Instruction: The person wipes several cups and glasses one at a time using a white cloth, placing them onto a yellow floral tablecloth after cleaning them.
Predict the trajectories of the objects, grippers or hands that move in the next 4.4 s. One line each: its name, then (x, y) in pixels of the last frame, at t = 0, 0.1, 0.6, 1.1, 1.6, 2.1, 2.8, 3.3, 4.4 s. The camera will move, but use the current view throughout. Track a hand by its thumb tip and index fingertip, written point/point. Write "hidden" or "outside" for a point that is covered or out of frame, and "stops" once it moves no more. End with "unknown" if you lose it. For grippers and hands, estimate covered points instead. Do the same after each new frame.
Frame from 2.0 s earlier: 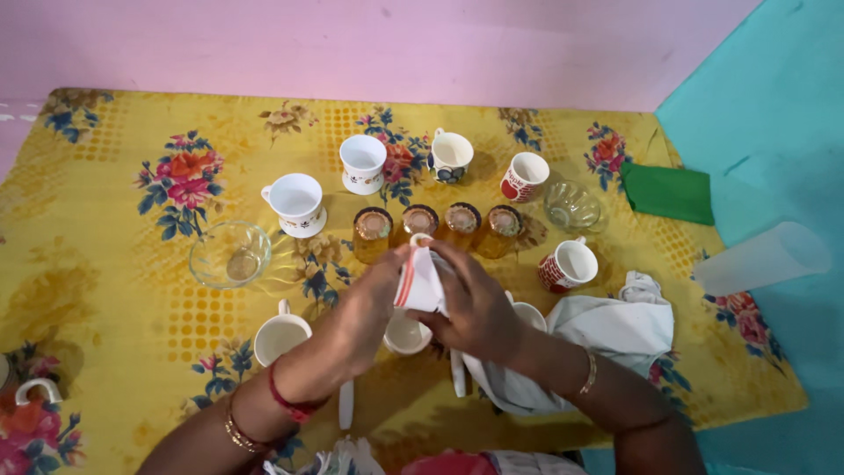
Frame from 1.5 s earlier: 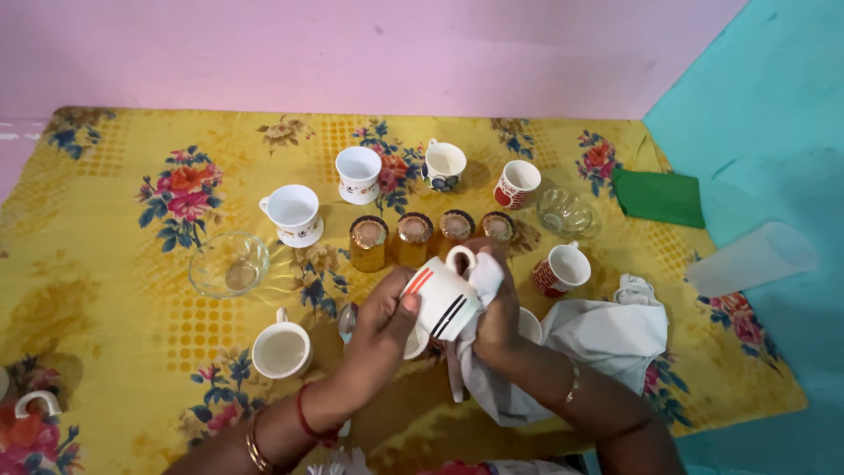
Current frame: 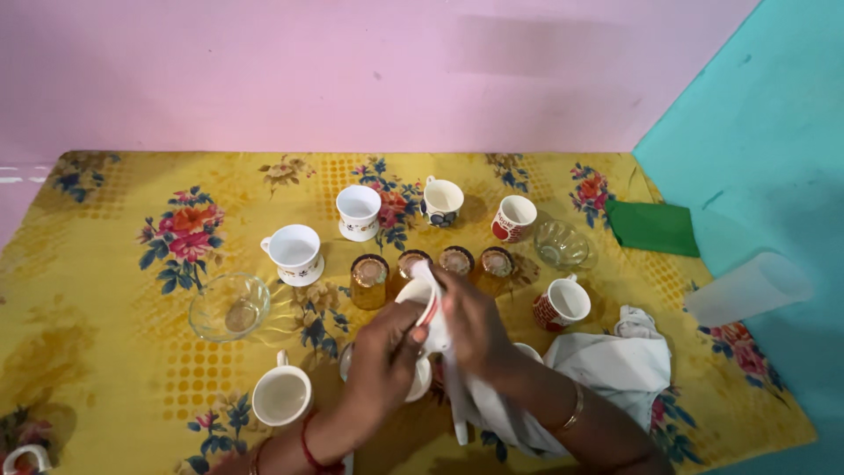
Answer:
white cup with orange and black stripes: (422, 307) (436, 318) (421, 316) (416, 307) (427, 319) (418, 314) (440, 363) (427, 314) (418, 334)
white cloth: (578, 375) (578, 368) (578, 366) (577, 358) (577, 359) (576, 354) (584, 363) (584, 367) (581, 395)
left hand: (430, 326)/(429, 318) (432, 337)/(429, 331) (425, 327)/(423, 334) (424, 324)/(420, 323) (430, 342)/(433, 332) (414, 383)/(433, 345) (427, 324)/(438, 338) (411, 292)/(422, 269) (426, 330)/(421, 327)
right hand: (445, 308)/(442, 268) (447, 274)/(409, 289) (422, 350)/(434, 277) (422, 338)/(435, 267) (434, 365)/(411, 291) (429, 353)/(435, 279) (466, 347)/(443, 331) (424, 359)/(415, 326) (408, 364)/(437, 305)

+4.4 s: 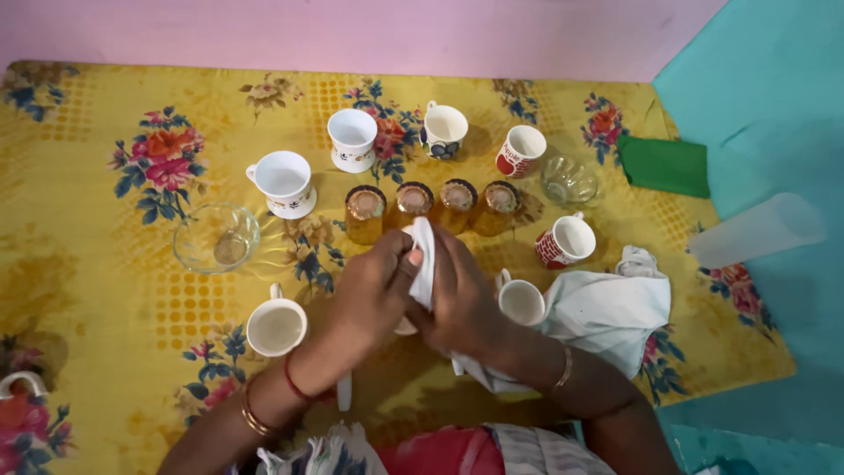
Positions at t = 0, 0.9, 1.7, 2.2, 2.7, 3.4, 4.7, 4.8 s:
white cup with orange and black stripes: (411, 257) (442, 296) (414, 269) (441, 283) (424, 254) (437, 291) (406, 285) (405, 279)
white cloth: (575, 317) (509, 316) (570, 316) (573, 307) (501, 327) (500, 303) (576, 313) (572, 309)
left hand: (420, 254)/(414, 252) (420, 272)/(428, 286) (384, 233)/(410, 226) (429, 256)/(423, 253) (423, 266)/(414, 262) (419, 263)/(426, 283) (385, 231)/(412, 231) (382, 225)/(414, 216)
right hand: (401, 287)/(431, 227) (510, 206)/(482, 209) (424, 298)/(412, 263) (458, 244)/(432, 253) (408, 292)/(387, 238) (508, 230)/(472, 214) (413, 313)/(392, 305) (404, 323)/(397, 304)

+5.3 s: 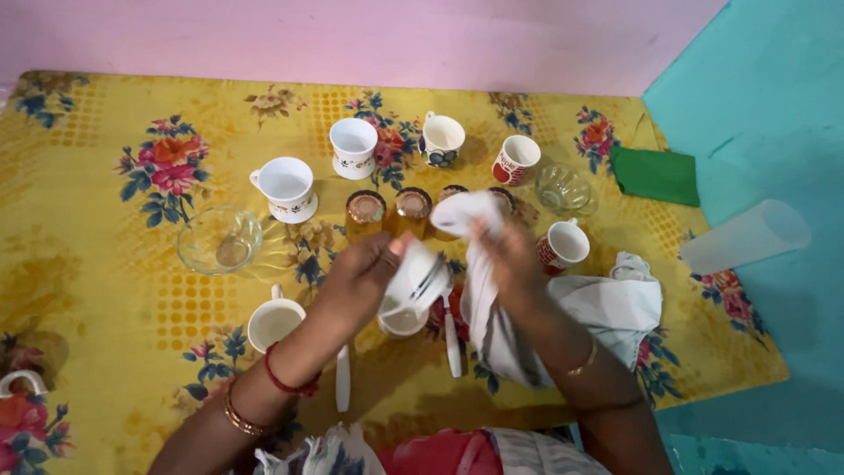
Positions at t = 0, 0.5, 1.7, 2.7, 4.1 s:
white cup with orange and black stripes: (418, 276) (405, 247) (415, 252) (430, 307) (404, 246)
white cloth: (494, 310) (577, 315) (573, 310) (484, 296) (572, 317)
left hand: (407, 240)/(405, 268) (418, 268)/(409, 267) (380, 228)/(408, 220) (426, 283)/(421, 291) (406, 247)/(413, 273)
right hand: (482, 214)/(451, 206) (402, 284)/(423, 212) (450, 245)/(416, 243) (477, 200)/(444, 216) (397, 277)/(409, 210)

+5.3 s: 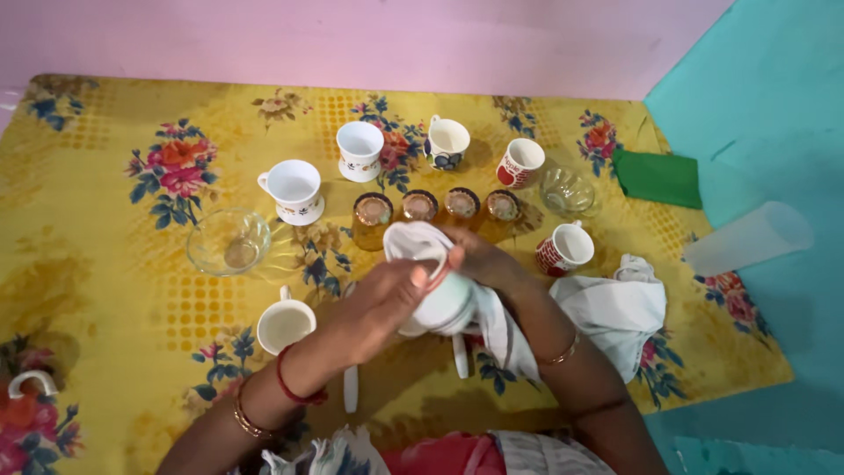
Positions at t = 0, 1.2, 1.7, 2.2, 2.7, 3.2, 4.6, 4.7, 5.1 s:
white cup with orange and black stripes: (438, 293) (417, 269) (411, 250) (400, 281) (403, 275) (205, 304) (167, 330) stops
white cup with orange and black stripes: (410, 329) (410, 329) (410, 329) (410, 329) (410, 329) (410, 329) (390, 314) (392, 316) (413, 291)
white cloth: (497, 317) (578, 327) (574, 327) (571, 330) (566, 323) (502, 305) (555, 329) stops
left hand: (416, 271)/(451, 278) (386, 243)/(411, 243) (405, 241)/(408, 219) (402, 246)/(419, 237) (413, 318)/(404, 252) (236, 335)/(199, 266) (380, 322)/(381, 268) (381, 312)/(384, 262) (416, 335)/(400, 268)
right hand: (429, 282)/(409, 232) (462, 238)/(438, 236) (410, 306)/(401, 263) (394, 324)/(389, 301) (441, 278)/(429, 261) (538, 256)/(521, 244) (394, 334)/(388, 307) (387, 348)/(389, 315) (422, 304)/(413, 300)

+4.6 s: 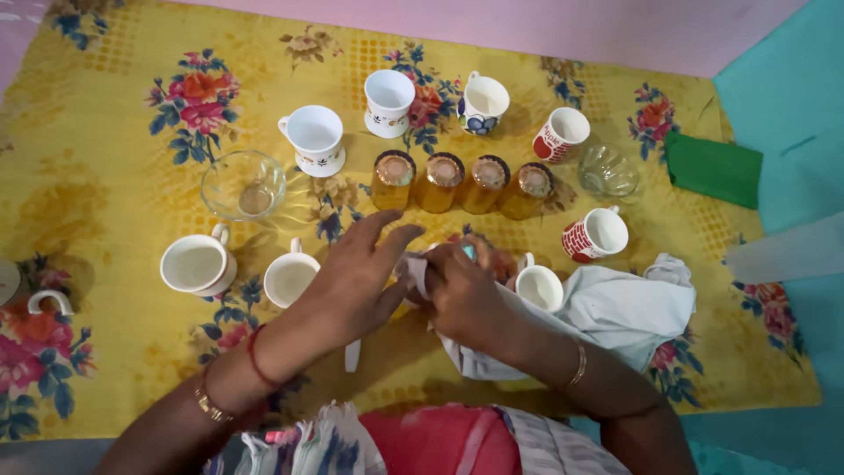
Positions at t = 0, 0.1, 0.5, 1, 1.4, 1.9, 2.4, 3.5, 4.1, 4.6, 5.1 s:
white cup with orange and black stripes: (419, 274) (421, 277) (446, 254) (443, 257) (464, 257) (475, 252) (471, 231) (516, 318) (501, 244) (491, 269) (492, 266)
white cloth: (593, 313) (594, 311) (599, 314) (615, 317) (617, 318) (545, 290) (596, 307) (619, 303) (593, 298) (581, 313) (587, 305)
left hand: (407, 281)/(416, 225) (409, 272)/(418, 219) (445, 300)/(436, 227) (435, 245)/(433, 206) (438, 228)/(466, 220) (464, 278)/(455, 251) (451, 279)/(472, 246) (516, 270)/(519, 218) (484, 277)/(477, 190) (491, 260)/(466, 228) (489, 252)/(475, 206)
right hand: (419, 295)/(416, 267) (410, 308)/(416, 275) (452, 268)/(441, 262) (450, 306)/(429, 269) (456, 302)/(456, 279) (576, 210)/(545, 201) (453, 272)/(479, 208) (564, 261)/(527, 237) (508, 258)/(497, 218) (464, 300)/(522, 251) (480, 314)/(484, 279)

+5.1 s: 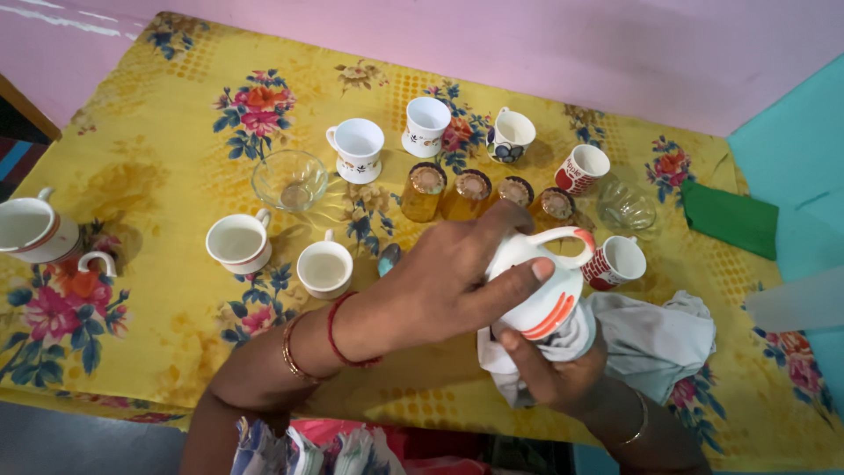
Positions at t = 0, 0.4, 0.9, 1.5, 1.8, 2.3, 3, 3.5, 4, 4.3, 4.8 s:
white cup with orange and black stripes: (534, 286) (533, 288) (518, 283) (551, 304) (516, 251) (556, 276) (552, 252) (522, 296) (545, 294) (533, 319) (514, 265)
white cloth: (620, 338) (618, 335) (620, 338) (640, 345) (621, 340) (562, 333) (559, 324) (623, 339) (636, 340) (631, 342) (552, 305)
left hand: (539, 268)/(526, 228) (545, 270)/(531, 216) (536, 280)/(525, 204) (551, 284)/(557, 260) (518, 244)/(500, 225) (536, 281)/(536, 264) (557, 267)/(563, 221) (530, 239)/(520, 238) (547, 287)/(532, 257) (542, 317)/(529, 298) (527, 260)/(503, 253)
right hand: (512, 337)/(519, 303) (509, 365)/(490, 311) (477, 327)/(479, 297) (601, 267)/(561, 262) (530, 261)/(533, 222) (518, 289)/(547, 220) (594, 258)/(565, 241) (480, 331)/(495, 289) (585, 278)/(556, 268) (580, 275)/(553, 276) (618, 229)/(585, 211)

